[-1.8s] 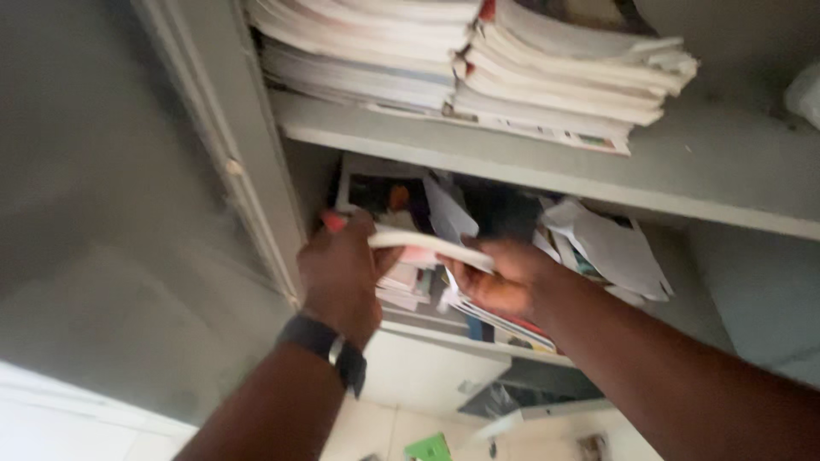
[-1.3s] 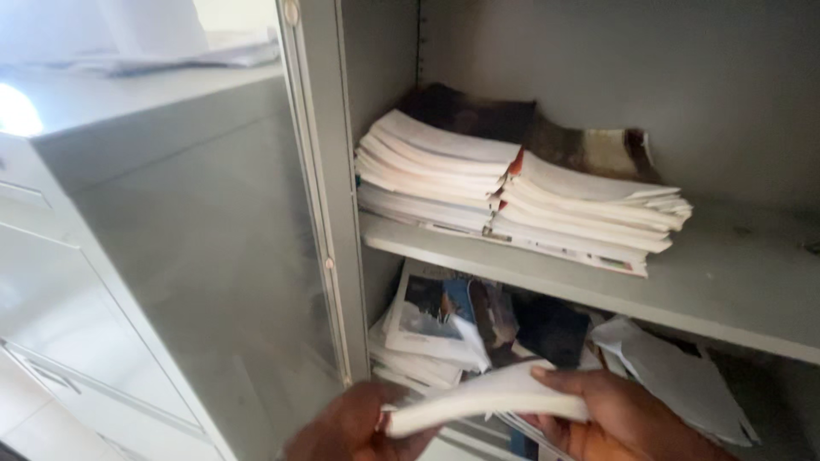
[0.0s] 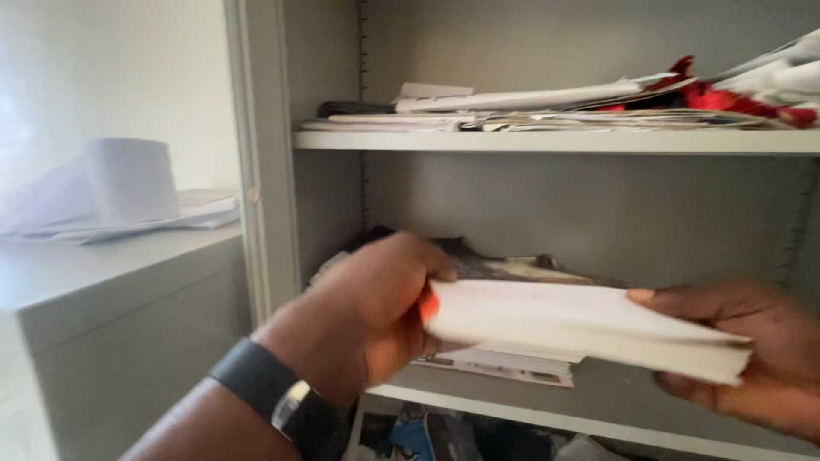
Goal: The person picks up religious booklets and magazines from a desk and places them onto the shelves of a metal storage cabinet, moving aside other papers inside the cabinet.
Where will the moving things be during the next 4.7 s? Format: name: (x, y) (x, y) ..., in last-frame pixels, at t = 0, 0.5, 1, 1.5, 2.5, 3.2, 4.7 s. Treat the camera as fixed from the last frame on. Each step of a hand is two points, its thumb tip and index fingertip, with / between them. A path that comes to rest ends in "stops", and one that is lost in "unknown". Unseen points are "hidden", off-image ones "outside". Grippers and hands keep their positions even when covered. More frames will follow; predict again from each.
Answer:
thick manual with red spine and brown-and-white cover: (564, 307) (530, 287) (532, 273) (509, 266) (509, 277) stops
left hand: (449, 254)/(461, 278) (438, 318)/(443, 300) (495, 282)/(487, 285) (464, 288)/(452, 268) (464, 429)/(451, 377) outside (545, 335)/(553, 349)
right hand: (647, 291)/(617, 317) (604, 289)/(595, 310) (578, 276)/(577, 284) (560, 272)/(556, 281) (602, 296)/(609, 311) outside (717, 448)/(685, 426)

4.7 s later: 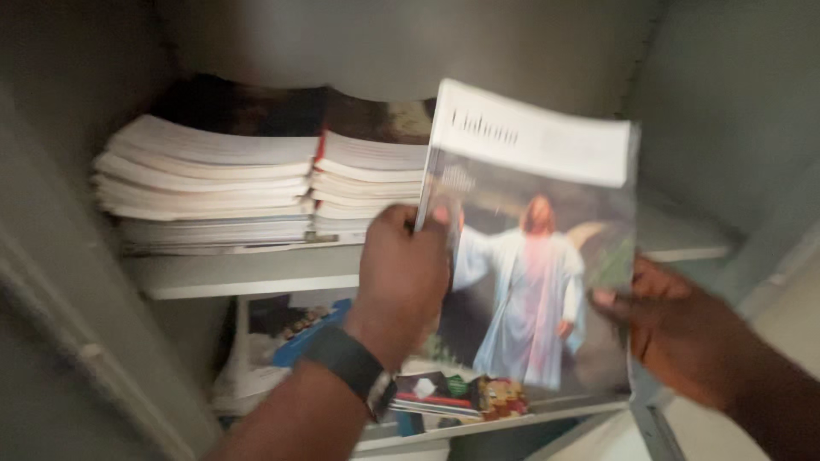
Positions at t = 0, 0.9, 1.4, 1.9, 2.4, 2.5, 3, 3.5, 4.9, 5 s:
Liahona magazine with white-robed Jesus cover: (532, 243) (194, 114) (226, 144) stops
magazine with golden painting cover: (480, 332) (480, 332) (480, 332) (480, 332) (462, 293) (463, 318) (521, 427) (515, 329) (498, 134) (494, 102)
left hand: (445, 206)/(452, 219) (212, 163)/(167, 127) (340, 305)/(332, 289) (422, 454)/outside (419, 429)/(419, 429) (431, 406)/(437, 406) (471, 439)/(472, 444) (438, 366)/(434, 367) (338, 84)/(394, 140) (334, 40)/(393, 107)
right hand: (594, 286)/(563, 269) (236, 138)/(262, 107) (363, 308)/(363, 302) (493, 350)/(493, 363) (471, 293)/(465, 301) (480, 311)/(471, 321) (540, 448)/(525, 443) (512, 370)/(501, 372) (577, 128)/(533, 170) (584, 105)/(546, 145)

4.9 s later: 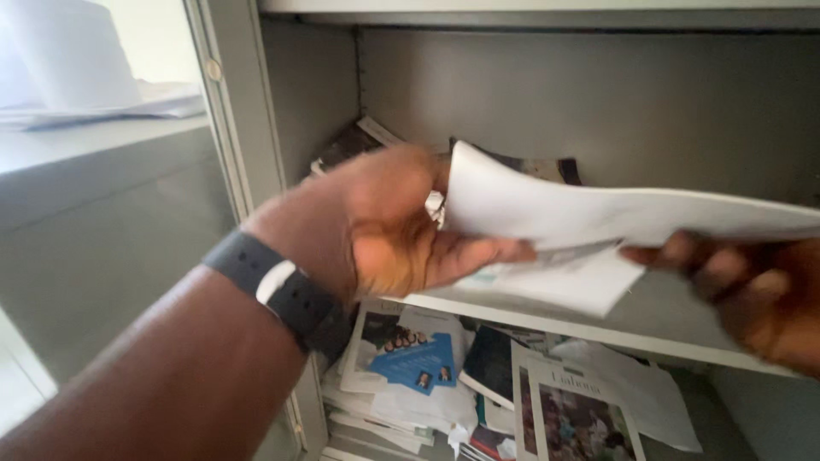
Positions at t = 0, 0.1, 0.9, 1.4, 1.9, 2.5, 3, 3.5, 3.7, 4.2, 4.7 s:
magazine with golden painting cover: (602, 224) (600, 198) (429, 159) (372, 162) (389, 184) stops
Liahona magazine with group scene cover: (583, 423) (583, 423) (583, 423) (583, 423) (583, 423) (587, 424) (556, 427) (524, 427) (472, 376) (444, 185) (467, 141)
left hand: (470, 178)/(507, 219) (471, 153)/(508, 196) (404, 184)/(392, 181) (394, 210)/(377, 189) (451, 378)/(451, 351) outside (511, 456)/outside (447, 384)/(460, 400) (397, 310)/(416, 334) (275, 79)/(315, 132) (363, 121)/(382, 151)
right hand: (714, 227)/(659, 261) (724, 204)/(677, 239) (467, 194)/(479, 180) (407, 202)/(406, 194) (495, 405)/(491, 397) outside outside (593, 456)/outside (568, 390)/(543, 421) (585, 179)/(549, 207) (576, 153)/(554, 155)

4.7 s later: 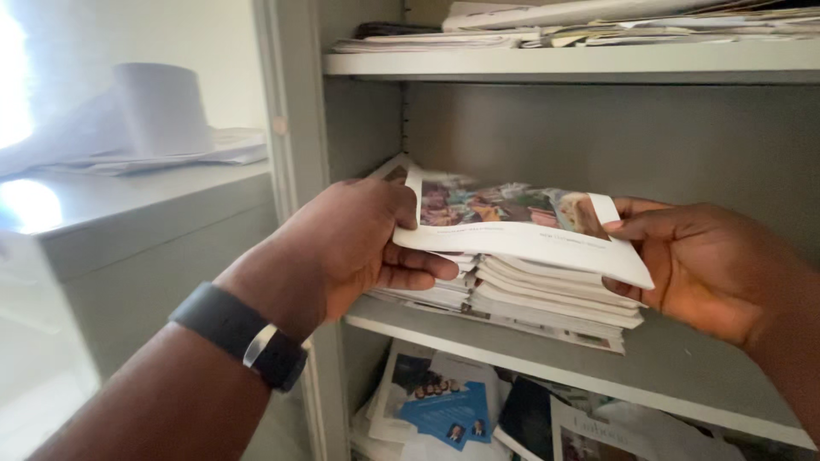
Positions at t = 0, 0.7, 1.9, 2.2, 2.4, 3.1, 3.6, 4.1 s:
Liahona magazine with group scene cover: (512, 215) (455, 206) (432, 218) (440, 236) stops
Liahona magazine with group scene cover: (602, 442) (602, 442) (602, 442) (602, 442) (602, 442) outside outside outside
left hand: (416, 198)/(431, 222) (415, 228)/(400, 232) (426, 273)/(402, 239) (477, 430)/(474, 404) outside outside outside outside
right hand: (619, 220)/(595, 218) (509, 212)/(504, 220) (487, 258)/(485, 242) (552, 446)/(547, 440) outside outside outside outside

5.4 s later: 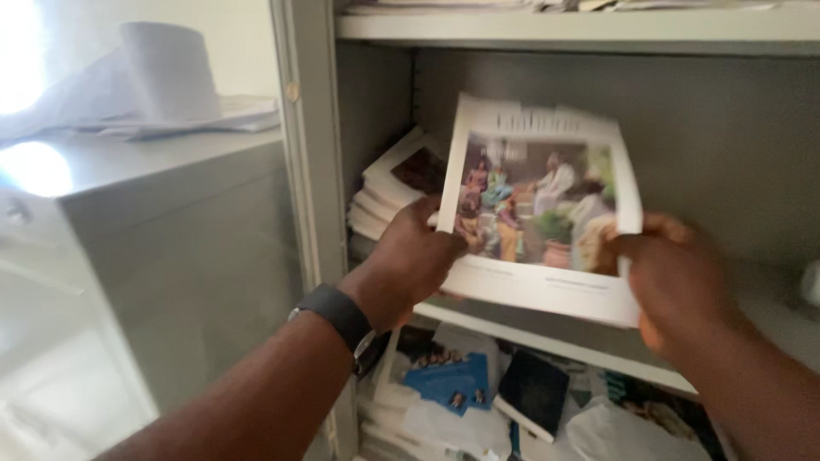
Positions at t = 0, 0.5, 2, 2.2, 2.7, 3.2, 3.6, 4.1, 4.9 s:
Liahona magazine with group scene cover: (538, 207) (437, 172) (429, 173) (406, 158) stops
left hand: (465, 241)/(454, 210) (415, 190)/(394, 145) (423, 208)/(418, 187) (412, 259)/(413, 237) outside outside outside outside outside
right hand: (612, 239)/(612, 234) (475, 161)/(483, 176) (470, 186)/(486, 175) (478, 202)/(482, 198) outside outside outside outside outside

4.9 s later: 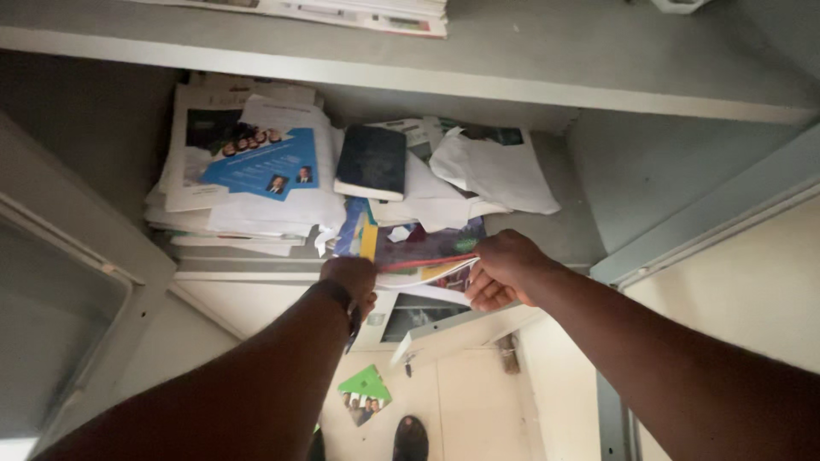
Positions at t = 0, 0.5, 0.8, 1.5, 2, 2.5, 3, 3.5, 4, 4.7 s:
Friend magazine with yellow spine: (423, 246) (454, 259) (433, 267) (380, 232) hidden outside outside outside outside hidden
left hand: (374, 295)/(365, 291) (406, 259)/(410, 260) (374, 260)/(385, 262) (246, 322)/(261, 244) outside outside outside outside (292, 224)/(296, 215) (362, 337)/(362, 345)
right hand: (480, 250)/(475, 276) (507, 272)/(489, 294) (502, 254)/(499, 264) (529, 211)/(509, 222) outside outside outside outside (342, 218)/(343, 196) (472, 261)/(482, 270)

